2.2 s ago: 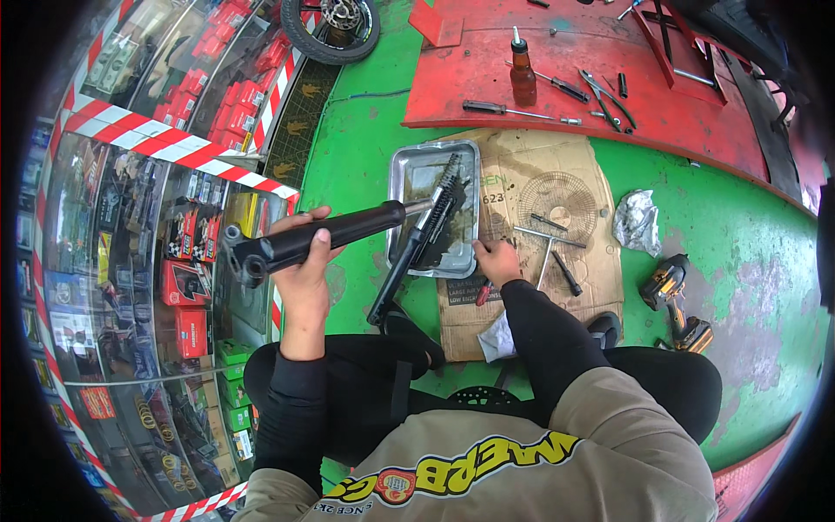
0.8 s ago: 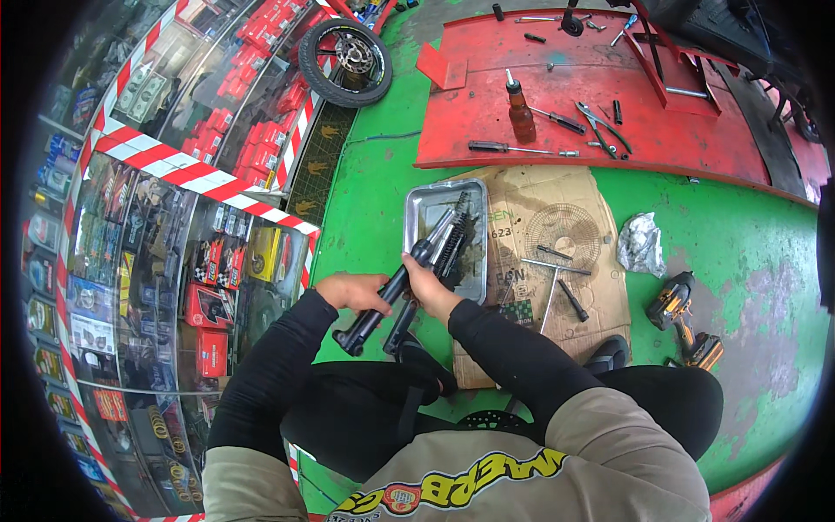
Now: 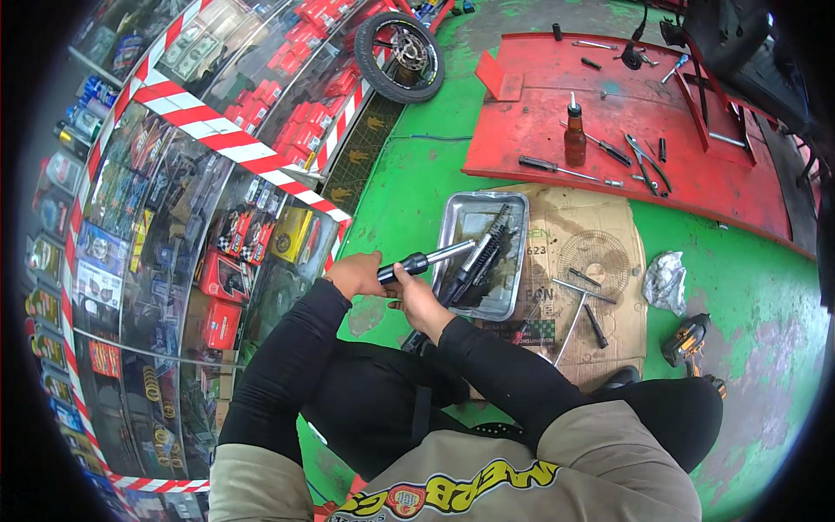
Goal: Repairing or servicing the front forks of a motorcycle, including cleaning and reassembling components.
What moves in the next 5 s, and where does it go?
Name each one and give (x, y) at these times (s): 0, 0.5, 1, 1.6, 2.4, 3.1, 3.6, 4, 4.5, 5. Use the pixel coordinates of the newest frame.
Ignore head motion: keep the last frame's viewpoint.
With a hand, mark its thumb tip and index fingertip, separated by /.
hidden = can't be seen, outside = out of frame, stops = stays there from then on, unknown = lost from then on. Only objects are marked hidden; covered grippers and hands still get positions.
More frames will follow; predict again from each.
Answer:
black fork leg with chrome tube: (395, 270) (394, 271) (389, 273) (415, 263) (398, 267) (406, 259) (411, 254) (405, 255) (411, 250) (411, 258)
left hand: (386, 298)/(373, 267) (381, 296)/(384, 272) (371, 284)/(381, 261) (389, 280)/(395, 267) (370, 285)/(377, 270) (381, 276)/(390, 260) (388, 278)/(393, 265) (385, 277)/(391, 265) (391, 273)/(396, 258) (390, 280)/(396, 267)
right hand: (396, 265)/(382, 278) (466, 260)/(443, 276) (478, 245)/(457, 261) (494, 228)/(475, 237) (474, 229)/(456, 241) (463, 228)/(449, 239) (485, 217)/(466, 231) (462, 228)/(444, 240) (470, 214)/(453, 228) (466, 229)/(452, 243)

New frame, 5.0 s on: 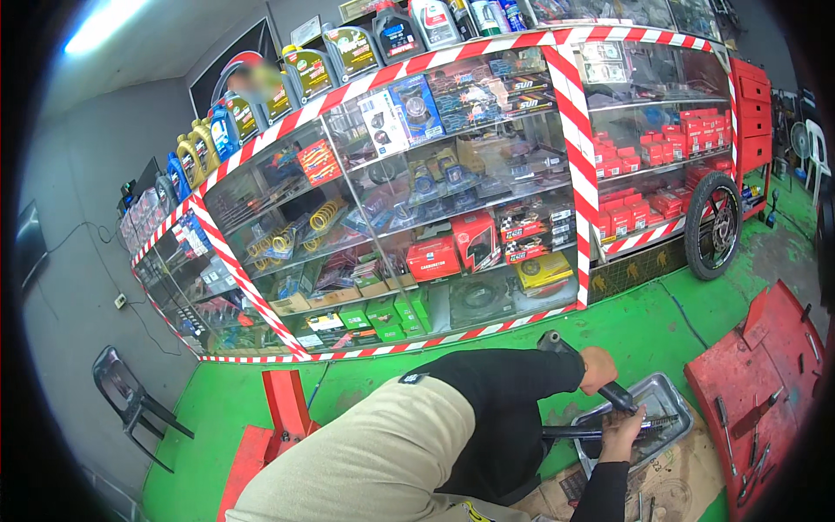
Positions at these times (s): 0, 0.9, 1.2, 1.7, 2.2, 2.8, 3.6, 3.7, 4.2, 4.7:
black fork leg with chrome tube: (604, 385) (592, 393) (596, 391) (603, 399) (612, 397) (620, 394) stops
left hand: (586, 385)/(597, 382) (579, 394)/(593, 387) (580, 390)/(594, 384) (588, 397)/(602, 390) (599, 396)/(610, 392) (607, 391)/(618, 388) stops
right hand: (646, 405)/(626, 402) (631, 411)/(609, 410) (596, 429)/(586, 442) (555, 438)/(556, 446) (555, 441)/(555, 447) (559, 449)/(559, 453) (594, 454)/(598, 449) (599, 452)/(603, 446) (598, 449)/(598, 452) (616, 455)/(618, 454)

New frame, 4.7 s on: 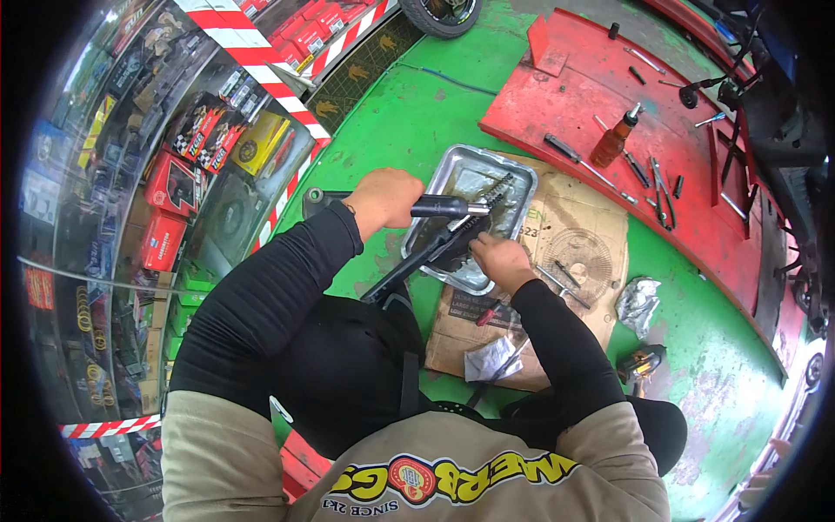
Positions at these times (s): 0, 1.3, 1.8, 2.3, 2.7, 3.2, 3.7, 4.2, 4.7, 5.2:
black fork leg with chrome tube: (411, 206) (435, 202) (438, 199) (433, 197) (431, 200) (425, 206) (424, 206) (437, 200) (433, 200) (426, 202)
damper rod with small spring: hidden (554, 52) outside hidden hidden hidden hidden hidden hidden hidden
left hand: (396, 215)/(406, 205) (423, 224)/(426, 210) (423, 223)/(432, 204) (421, 225)/(427, 203) (422, 225)/(429, 207) (408, 224)/(417, 210) (409, 227)/(418, 208) (419, 221)/(427, 201) (416, 222)/(425, 201) (412, 225)/(418, 204)
right hand: (477, 256)/(479, 252) (581, 6)/outside unknown

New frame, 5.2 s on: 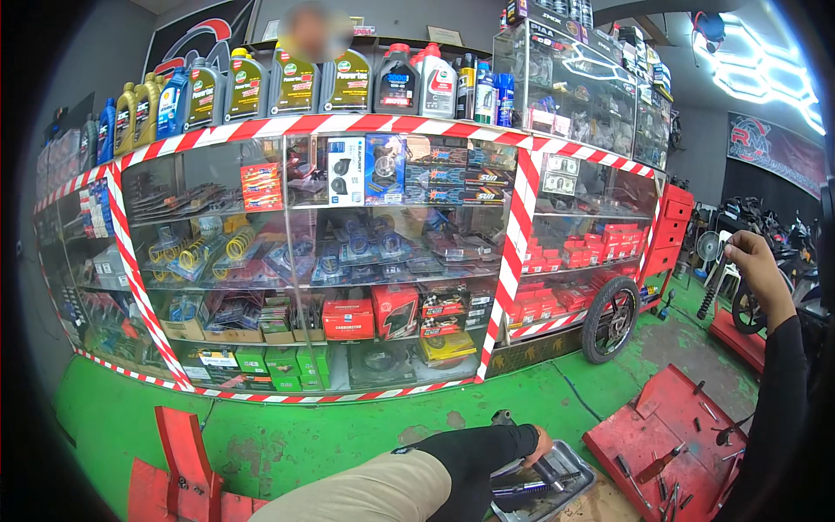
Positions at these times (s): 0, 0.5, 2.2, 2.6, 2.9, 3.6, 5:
black fork leg with chrome tube: (535, 459) (535, 460) (537, 460) (536, 460) (535, 460) (527, 463) (517, 466)
damper rod with small spring: (712, 287) (712, 291) (700, 305) (689, 323) (671, 354) (616, 434) (582, 469)
right hand: (728, 252)/(730, 256) (725, 255)/(729, 258) (714, 273)/(718, 275) (703, 296)/(709, 298) (687, 330)/(692, 330) (627, 425)/(633, 423) (578, 476)/(583, 478)

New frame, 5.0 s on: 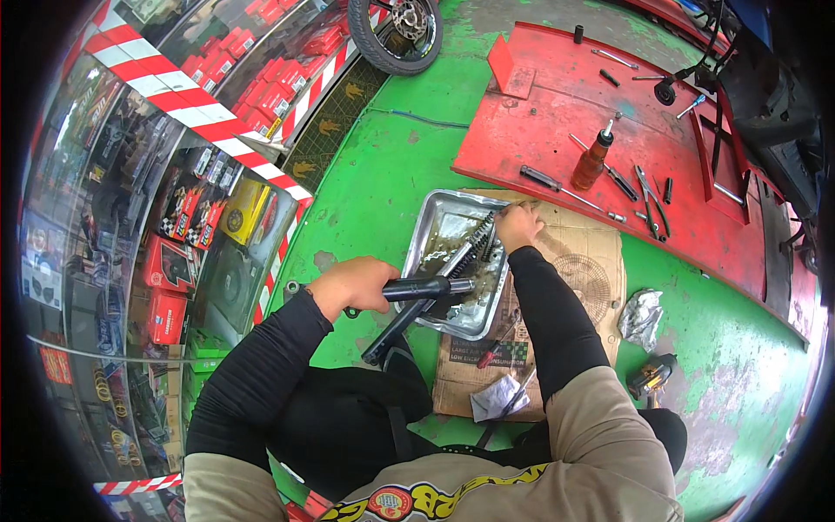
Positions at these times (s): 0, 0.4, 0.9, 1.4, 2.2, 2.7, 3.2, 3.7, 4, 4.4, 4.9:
black fork leg with chrome tube: (391, 290) (394, 286) (394, 264) stops
small white rag: (498, 398) (498, 398) (487, 404) (481, 396) (490, 419) (491, 412) (490, 409) (492, 410) (488, 407) (493, 408) (497, 407)
left hand: (380, 308)/(388, 289) (383, 305)/(389, 287) (382, 285)/(385, 265) (384, 284)/(386, 265) (384, 281)/(384, 263) (380, 285)/(384, 265) (383, 282)/(388, 260) (382, 282)/(386, 262) (375, 285)/(378, 265) (381, 281)/(382, 262) (381, 282)/(384, 262)
right hand: (495, 217)/(505, 213) (512, 249)/(516, 238) (499, 405)/(490, 397) (483, 393)/(492, 388) (480, 405)/(480, 397) (483, 391)/(487, 386) (478, 396)/(480, 385) (486, 387)/(487, 382) (476, 391)/(485, 378) (488, 388)/(488, 382) (487, 386)/(489, 370)

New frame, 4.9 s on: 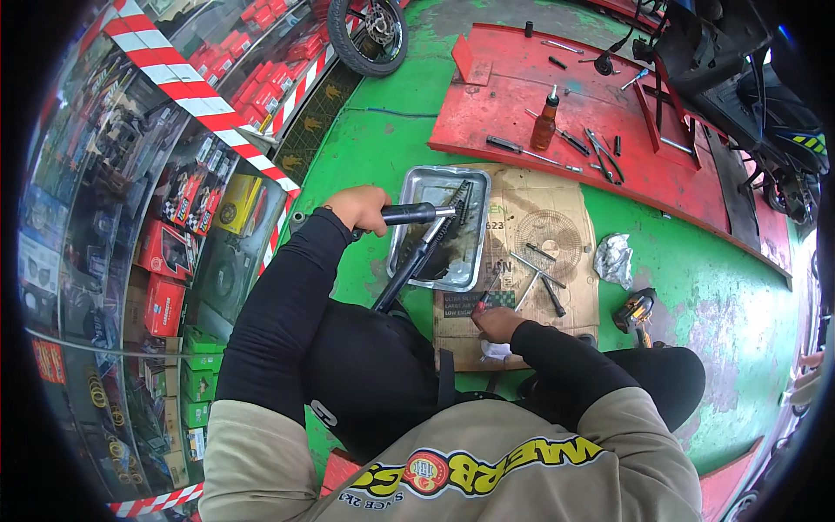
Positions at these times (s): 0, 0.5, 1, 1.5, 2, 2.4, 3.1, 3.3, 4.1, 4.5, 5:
black fork leg with chrome tube: (385, 215) (382, 213) (397, 218) (381, 211) (374, 224) (376, 224) (366, 220) (365, 222) (368, 220) (365, 215) (372, 212)
left hand: (379, 232)/(379, 218) (375, 231)/(375, 217) (388, 237)/(388, 224) (375, 232)/(374, 218) (368, 245)/(372, 224) (366, 243)/(368, 229) (359, 238)/(368, 216) (357, 238)/(369, 217) (357, 236)/(371, 212) (353, 229)/(370, 207) (358, 228)/(380, 208)

